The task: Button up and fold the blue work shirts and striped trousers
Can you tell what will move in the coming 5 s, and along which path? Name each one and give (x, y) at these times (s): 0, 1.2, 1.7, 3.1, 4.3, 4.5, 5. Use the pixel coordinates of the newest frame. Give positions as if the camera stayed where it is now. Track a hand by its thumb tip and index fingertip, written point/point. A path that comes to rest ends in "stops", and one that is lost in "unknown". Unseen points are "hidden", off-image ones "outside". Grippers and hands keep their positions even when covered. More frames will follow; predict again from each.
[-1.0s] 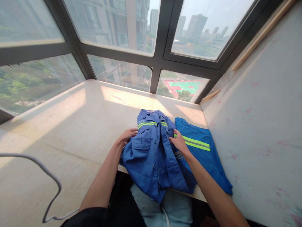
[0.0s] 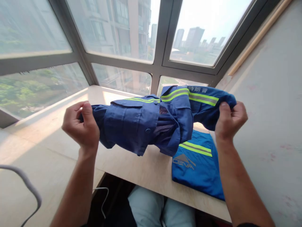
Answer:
blue short-sleeved work shirt with reflective stripes: (156, 120) (152, 148) (154, 150) (154, 152) (148, 144) stops
left hand: (91, 105)/(93, 103) (142, 123)/(142, 120) (148, 130)/(149, 125) (146, 135)/(143, 130) (121, 122)/(118, 116) (135, 127)/(134, 121) (139, 131)/(136, 125)
right hand: (225, 103)/(226, 110) (170, 133)/(170, 128) (163, 123)/(163, 120) (173, 130)/(172, 125) (174, 127)/(174, 123) (173, 127)/(172, 123) (168, 127)/(168, 126)

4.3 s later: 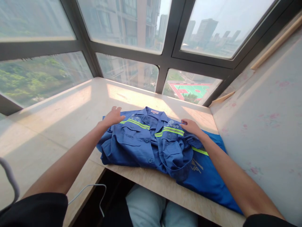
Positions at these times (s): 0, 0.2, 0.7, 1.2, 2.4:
left hand: (123, 116)/(121, 110) (139, 123)/(137, 117) (143, 128)/(139, 121) stops
right hand: (181, 125)/(180, 121) (179, 126)/(178, 121) (174, 125)/(173, 124) (172, 127)/(173, 120) (180, 108)/(179, 106)

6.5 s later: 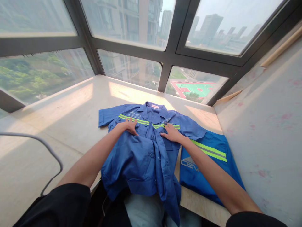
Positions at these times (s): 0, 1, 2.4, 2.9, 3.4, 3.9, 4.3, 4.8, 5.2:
blue short-sleeved work shirt with reflective stripes: (149, 146) (145, 133) (149, 142) (150, 142) (149, 149) (145, 145) (147, 145) (150, 151) (145, 150)
left hand: (139, 138)/(137, 120) (158, 154)/(158, 152) (145, 170)/(145, 165) (143, 183)/(147, 180) (138, 200)/(138, 198) (144, 177)/(146, 167) (142, 174)/(143, 172) (135, 184)/(137, 184) (132, 195)/(135, 198)
right hand: (160, 134)/(163, 126) (161, 144)/(157, 140) (177, 181)/(173, 180) (185, 174)/(183, 161) (173, 188)/(165, 169) (163, 186)/(161, 168) (161, 175)/(166, 159) (191, 158)/(195, 148) (139, 183)/(136, 162)

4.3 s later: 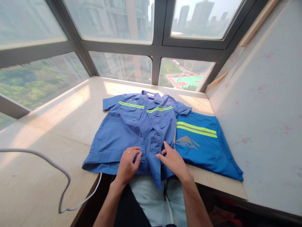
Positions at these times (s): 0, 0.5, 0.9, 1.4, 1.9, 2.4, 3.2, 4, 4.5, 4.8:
left hand: (140, 154)/(141, 153) (134, 161)/(136, 161) (133, 171)/(137, 173) (139, 158)/(140, 151) (149, 129)/(147, 123) (131, 124)/(130, 118) (143, 130)/(145, 127) (147, 135)/(145, 126) (148, 135)/(145, 127) (144, 137)/(141, 127)
right hand: (158, 154)/(162, 141) (179, 133)/(184, 126) (138, 159)/(134, 144) (171, 134)/(169, 126) (176, 132)/(173, 125) (167, 130)/(170, 129) (168, 124)/(172, 118) (180, 103)/(182, 106) (170, 119)/(172, 120) (163, 136)/(162, 130)

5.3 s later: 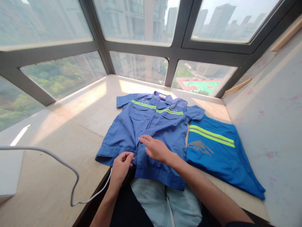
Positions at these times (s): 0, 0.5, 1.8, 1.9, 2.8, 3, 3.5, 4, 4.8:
left hand: (135, 153)/(134, 156) (133, 159)/(129, 160) (137, 160)/(129, 155) (139, 160)/(131, 154) (149, 162)/(146, 157) (151, 162)/(148, 157) (154, 163)/(151, 157) (155, 159)/(152, 157) (158, 160)/(154, 161)
right hand: (147, 148)/(138, 139) (150, 165)/(131, 163) (151, 159)/(143, 156) (149, 161)/(141, 155) (163, 162)/(155, 162) (160, 163)/(154, 161) (162, 163)/(156, 158) (163, 164)/(159, 162) (165, 164)/(162, 161)

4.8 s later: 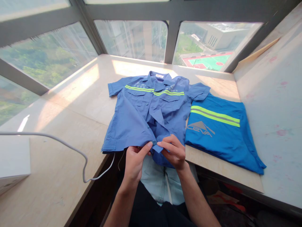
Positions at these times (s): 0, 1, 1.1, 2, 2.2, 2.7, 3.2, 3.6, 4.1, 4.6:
left hand: (153, 143)/(150, 144) (153, 145)/(149, 145) (153, 145)/(148, 145) (150, 149)/(148, 139) (147, 148)/(148, 143) (147, 145)/(151, 144) (152, 147)/(151, 144) (148, 146)/(151, 142) (149, 150)/(153, 143) (148, 148)/(152, 143)
right hand: (161, 147)/(157, 144) (159, 145)/(150, 141) (159, 145)/(151, 142) (152, 145)/(148, 143) (150, 145)/(147, 144) (152, 142)/(148, 143) (153, 142)/(149, 144) (153, 141)/(148, 144) (157, 144)/(148, 142) (156, 142)/(149, 142)

